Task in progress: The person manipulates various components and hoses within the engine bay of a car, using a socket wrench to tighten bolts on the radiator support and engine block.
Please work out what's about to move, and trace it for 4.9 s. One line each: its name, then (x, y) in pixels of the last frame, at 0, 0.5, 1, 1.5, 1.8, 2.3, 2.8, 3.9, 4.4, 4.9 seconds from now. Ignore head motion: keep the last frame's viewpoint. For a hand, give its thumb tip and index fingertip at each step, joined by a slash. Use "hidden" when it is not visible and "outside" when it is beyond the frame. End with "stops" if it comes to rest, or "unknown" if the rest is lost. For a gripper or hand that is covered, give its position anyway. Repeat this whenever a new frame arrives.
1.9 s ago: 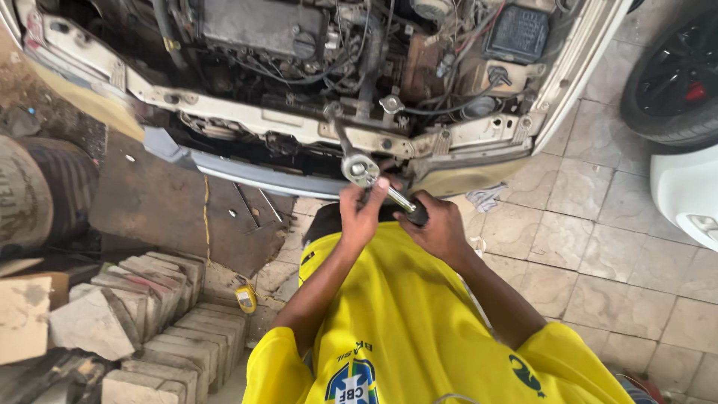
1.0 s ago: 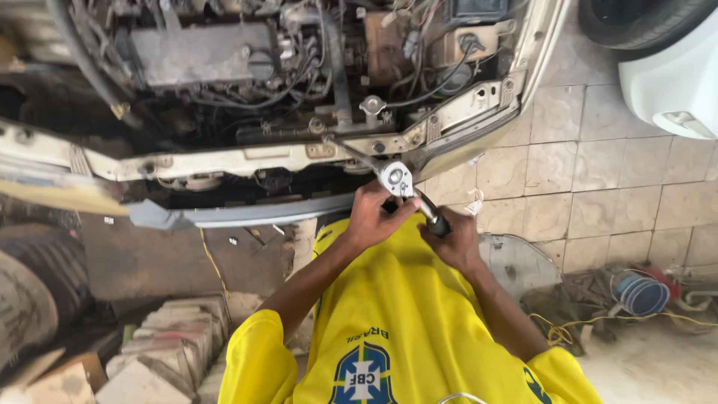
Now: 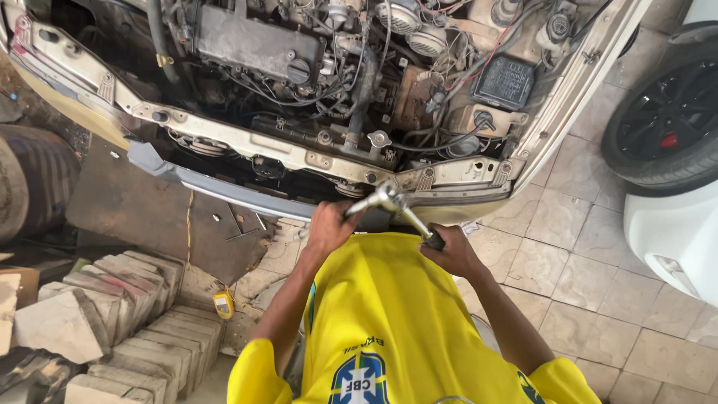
chrome socket wrench with black grip and extension bar: (399, 205) (399, 232) (376, 238) (404, 230) (456, 239) (567, 242) (592, 206) (559, 195) (534, 187) (540, 184)
left hand: (361, 214)/(353, 217) (362, 235)/(357, 233) (333, 255)/(335, 248) (365, 235)/(363, 230) (417, 234)/(418, 227) (419, 220)/(421, 199) (406, 220)/(407, 207) (543, 177)/(539, 173) (537, 170)/(533, 169) (531, 164)/(525, 162)
right hand: (421, 248)/(431, 245) (415, 239)/(414, 217) (433, 143)/(432, 129) (390, 249)/(387, 214) (437, 246)/(450, 227) (541, 235)/(559, 230) (567, 203)/(593, 206) (541, 210)/(577, 189) (486, 231)/(507, 226) (521, 231)/(551, 212)

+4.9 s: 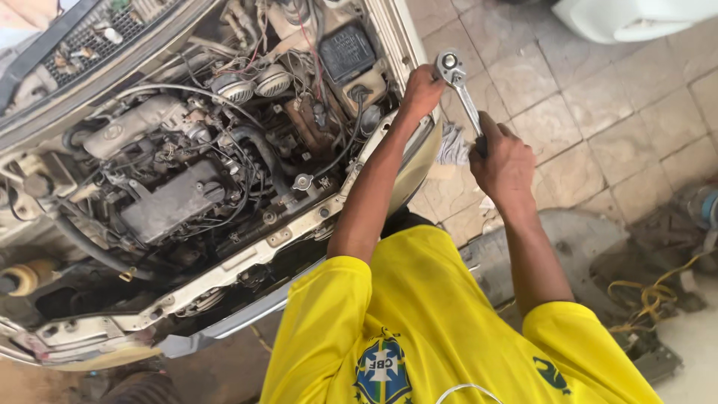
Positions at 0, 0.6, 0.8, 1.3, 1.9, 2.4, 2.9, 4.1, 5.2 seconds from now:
chrome socket wrench with black grip and extension bar: (461, 92) (425, 93) (429, 99) (431, 97) (460, 77) (455, 81) (453, 98) (451, 112) (437, 128)
left hand: (447, 77)/(443, 79) (427, 71)/(429, 60) (425, 78)/(419, 64) (436, 79)/(426, 63) (435, 76)/(431, 76) (427, 82)/(424, 80) (430, 85)/(428, 83) (435, 92)/(433, 90) (415, 118)/(414, 116)
right hand: (471, 149)/(479, 113) (424, 85)/(443, 56) (427, 84)/(435, 60) (437, 82)/(431, 71) (513, 98)/(511, 86) (509, 107)/(515, 103) (497, 118)/(508, 126) (484, 142)/(496, 142) (464, 169)/(482, 160)

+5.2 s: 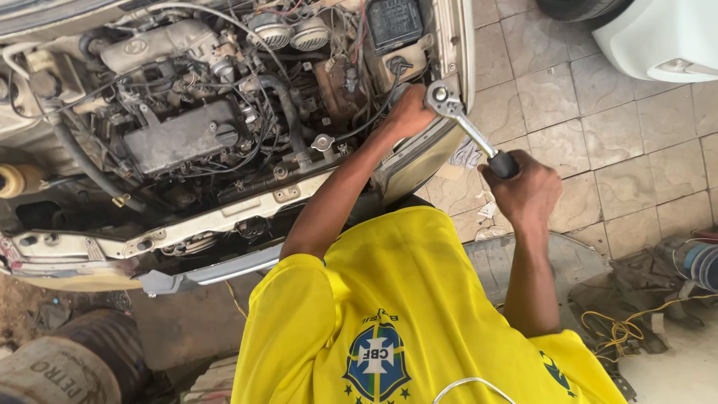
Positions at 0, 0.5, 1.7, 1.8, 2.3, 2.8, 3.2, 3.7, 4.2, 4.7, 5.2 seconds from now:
chrome socket wrench with black grip and extension bar: (462, 120) (448, 131) (455, 114) (453, 117) (451, 116) (452, 115) (444, 123) (444, 129) (391, 189) (359, 238) (362, 261)
left hand: (441, 106)/(440, 105) (428, 114)/(431, 112) (426, 118)/(425, 111) (425, 120)/(424, 116) (427, 117)/(426, 111) (431, 112)/(429, 106) (432, 111)/(428, 108) (430, 121)/(427, 108) (366, 189)/(361, 189) (340, 235)/(339, 230) (341, 264)/(340, 255)
right hand: (483, 166)/(503, 160) (466, 181)/(487, 181) (498, 120)/(517, 124) (484, 128)/(514, 126) (483, 124)/(512, 128) (484, 132)/(509, 144) (467, 147)/(490, 156) (466, 155)/(488, 153) (412, 208)/(433, 198) (373, 265)/(391, 261) (376, 284)/(389, 275)

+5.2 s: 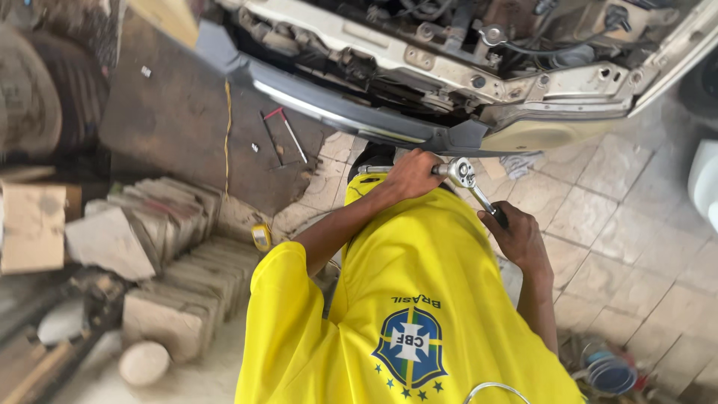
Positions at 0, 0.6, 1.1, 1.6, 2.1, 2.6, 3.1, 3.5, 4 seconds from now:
chrome socket wrench with black grip and extension bar: (472, 187) (414, 232) (324, 220) (281, 201) (248, 136) (226, 74) outside outside outside
left hand: (442, 178)/(443, 170) (382, 232)/(379, 226) (297, 225)/(301, 209) (255, 204)/(258, 197) (220, 134)/(226, 125) (194, 73)/(201, 57) outside outside outside
right hand: (482, 215)/(493, 216) (425, 254)/(439, 249) (333, 244)/(349, 236) (291, 217)/(310, 213) (256, 159)/(275, 157) (233, 98)/(252, 95) outside outside outside

